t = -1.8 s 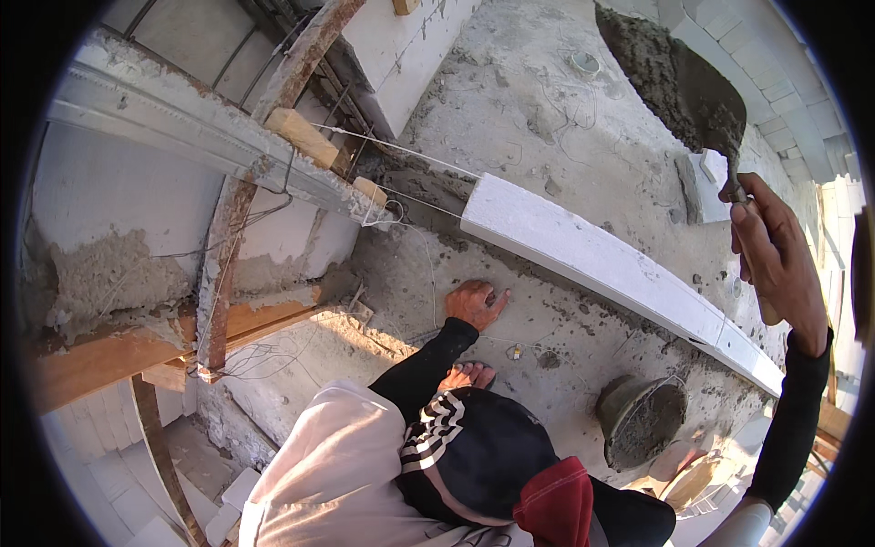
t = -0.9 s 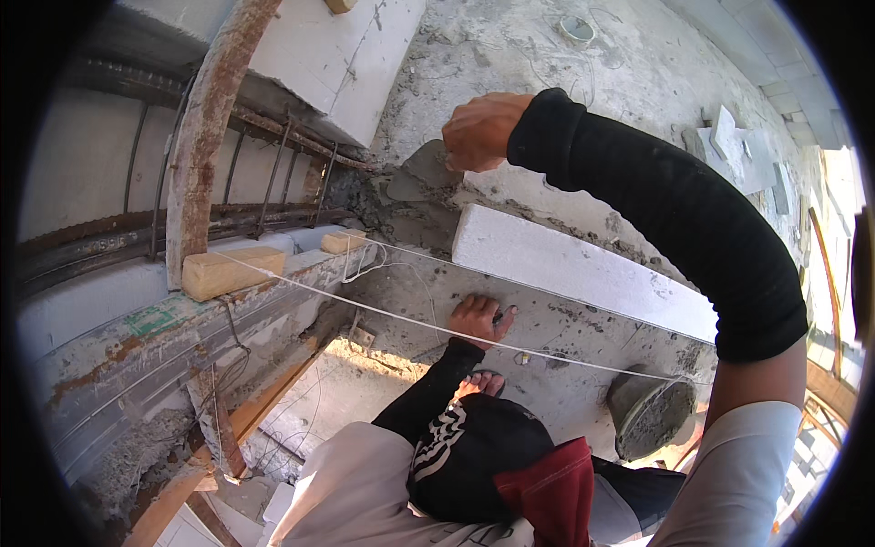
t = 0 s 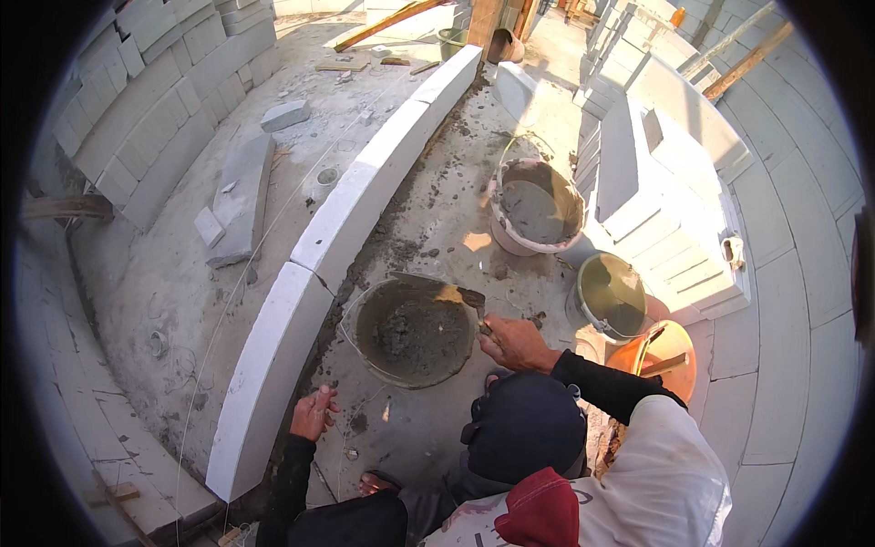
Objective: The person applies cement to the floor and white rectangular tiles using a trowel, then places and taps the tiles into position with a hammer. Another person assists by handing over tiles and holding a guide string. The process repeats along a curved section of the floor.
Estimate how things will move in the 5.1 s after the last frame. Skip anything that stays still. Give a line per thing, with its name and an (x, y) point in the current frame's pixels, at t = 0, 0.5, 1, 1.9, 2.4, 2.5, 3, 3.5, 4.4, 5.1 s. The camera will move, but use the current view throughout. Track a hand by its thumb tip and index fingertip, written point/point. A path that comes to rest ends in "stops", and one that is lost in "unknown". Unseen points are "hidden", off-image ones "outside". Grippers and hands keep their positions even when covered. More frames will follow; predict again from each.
steel trowel with wooden handle: (451, 294) (452, 328) (518, 319) (375, 253) (533, 320) (555, 345) (669, 484) (651, 486) hidden (608, 144)
small dark mortar bucket: (414, 331) (407, 338) (406, 339) (430, 318) (513, 336) (556, 365) (625, 475) stops
pink mortar bucket with yellow handle: (536, 208) (536, 208) (536, 208) (536, 208) (536, 208) (536, 208) (536, 208) (536, 208) (552, 164) (557, 123)
left hand: (331, 382)/(336, 390) (340, 340)/(333, 342) (338, 339)/(334, 340) (397, 364)/(388, 354) outside outside outside (467, 332)/(407, 315) (580, 168)/(557, 175) (567, 124)/(551, 130)
right hand: (479, 341)/(488, 327) (493, 352)/(492, 338) (540, 359)/(539, 351) (394, 302)/(393, 319) (510, 372)/(510, 387) (542, 400)/(541, 409) (647, 487)/(640, 495) (628, 511)/(615, 520) (676, 413)/(670, 440) (621, 133)/(618, 146)

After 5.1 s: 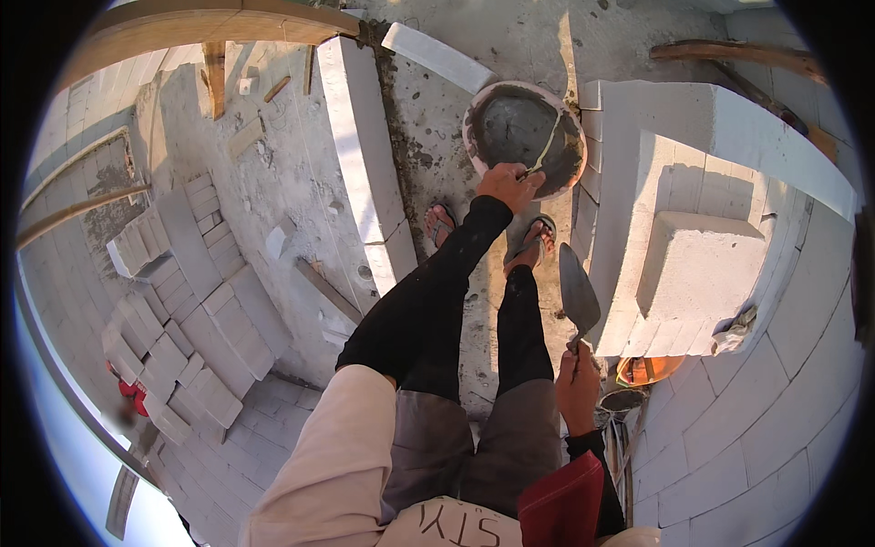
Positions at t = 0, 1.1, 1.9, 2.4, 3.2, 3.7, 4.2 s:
steel trowel with wooden handle: (578, 298) (513, 169) (359, 102) (353, 81) (339, 53) (339, 51) (337, 71)
right hand: (570, 354)/(572, 346) (531, 197)/(535, 203) (359, 157)/(371, 149) (369, 124)/(375, 104) (363, 80)/(366, 67) (365, 83)/(367, 69) (341, 109)/(353, 107)

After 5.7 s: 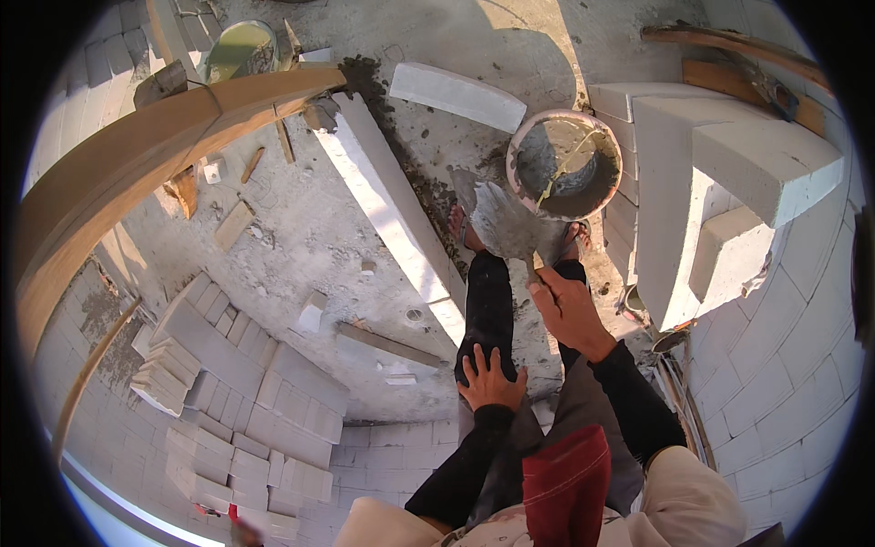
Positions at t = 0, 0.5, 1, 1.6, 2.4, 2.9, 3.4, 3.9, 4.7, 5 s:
steel trowel with wooden handle: (509, 226) (588, 166) (553, 188) (552, 238) (394, 163) (369, 135) (386, 193) (387, 183) (422, 232) (369, 124)
right hand: (531, 283)/(536, 284) (597, 207)/(606, 206) (569, 214)/(569, 226) (573, 289)/(566, 292) (416, 194)/(429, 186) (391, 135)/(410, 133) (420, 189)/(439, 192) (415, 176)/(437, 180) (451, 240)/(459, 227) (406, 147)/(418, 137)

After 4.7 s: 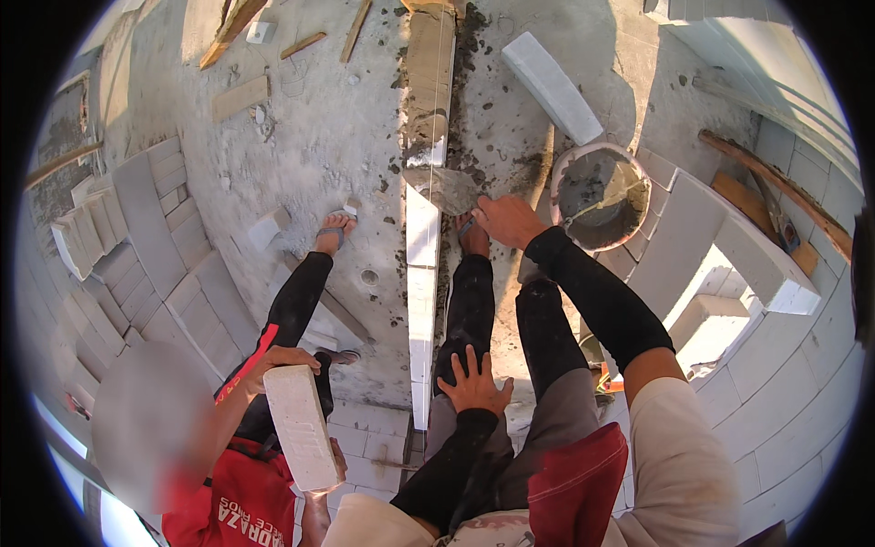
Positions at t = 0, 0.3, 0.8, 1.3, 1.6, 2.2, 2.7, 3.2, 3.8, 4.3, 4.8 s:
steel trowel with wooden handle: (448, 190) (457, 65) (458, 219) (627, 263) (588, 226) (583, 226) (585, 239) (585, 239) (603, 224) (589, 236) (532, 327)
left hand: (508, 382)/(483, 356) (507, 381)/(484, 355) (511, 379)/(488, 353) (519, 377)/(496, 354) (518, 378)/(495, 355) (526, 373)/(501, 352) (531, 369)/(506, 352) (521, 381)/(497, 363) (511, 386)/(489, 368) (512, 385)/(491, 368) (526, 393)/(504, 377)
right hand: (473, 211)/(484, 204) (484, 103)/(497, 101) (485, 239)/(496, 241) (619, 306)/(622, 293) (596, 252)/(602, 238) (596, 266)/(610, 244) (578, 384)/(595, 350) (588, 330)/(600, 312) (630, 256)/(640, 252) (614, 266)/(620, 260) (571, 343)/(570, 325)

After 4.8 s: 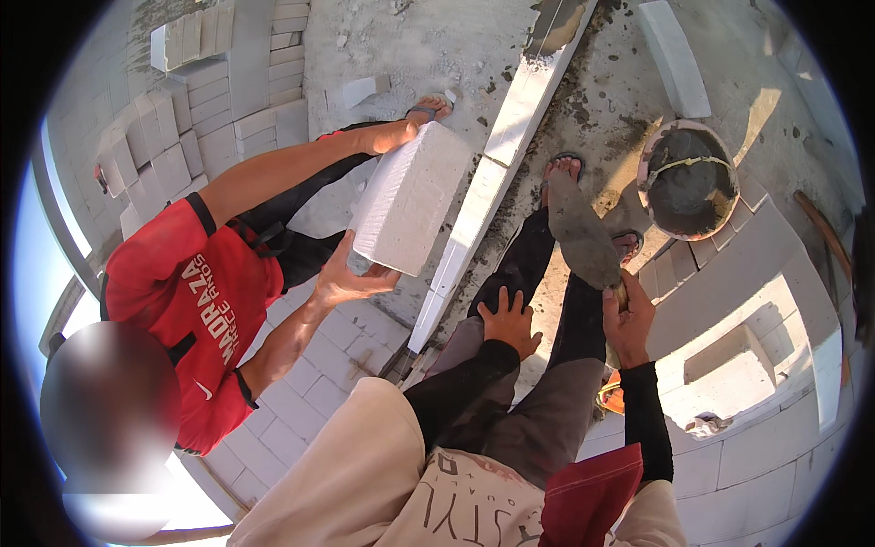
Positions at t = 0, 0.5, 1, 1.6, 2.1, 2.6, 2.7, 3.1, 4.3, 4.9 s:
steel trowel with wooden handle: (585, 239) (431, 284) (453, 205) (397, 310) (424, 222) (361, 322) (363, 324) (450, 188) (380, 205) (412, 270)
left hand: (537, 337)/(525, 310) (544, 328)/(534, 299) (550, 335)/(538, 306) (553, 331)/(542, 300) (551, 331)/(539, 298) (548, 333)/(536, 306) (542, 335)/(533, 309) (551, 337)/(538, 311) (566, 328)/(550, 305) (569, 325)/(557, 301)
right hand: (612, 290)/(619, 270) (528, 308)/(517, 279) (530, 264)/(532, 233) (497, 342)/(479, 312) (506, 280)/(502, 246) (457, 359)/(441, 330) (463, 355)/(451, 324) (516, 244)/(510, 225) (462, 224)/(458, 197) (496, 296)/(484, 272)

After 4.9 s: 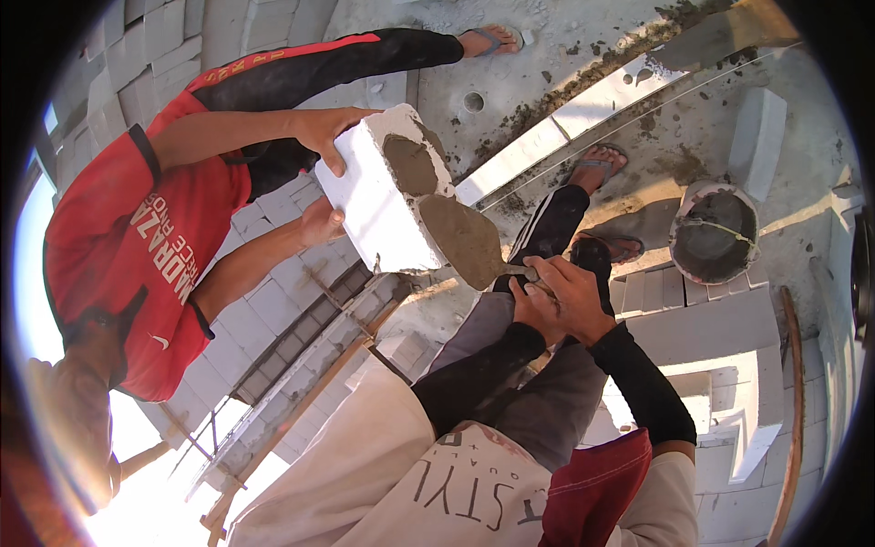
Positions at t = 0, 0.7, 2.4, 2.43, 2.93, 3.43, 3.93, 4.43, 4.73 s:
steel trowel with wooden handle: (468, 243) (429, 144) (638, 291) (639, 289) (647, 305) (646, 304) (647, 289) (651, 281) (661, 281)
white rectangular block: (757, 142) (757, 142) (762, 132) (768, 136) (785, 110) (695, 6) (720, 22) (729, 28) (731, 26)
left hand: (570, 317)/(564, 289) (569, 320)/(558, 293) (777, 127)/(756, 102) (785, 141)/(764, 115) (836, 152)/(762, 20) (700, 26)/outside (735, 52)/outside (726, 49)/outside (705, 56)/outside
right hand: (536, 288)/(534, 261) (509, 185)/(504, 155) (604, 309)/(600, 305) (604, 310)/(600, 307) (613, 330)/(610, 326) (620, 330)/(611, 326) (622, 317)/(612, 314) (624, 309)/(614, 307) (632, 306)/(627, 299)

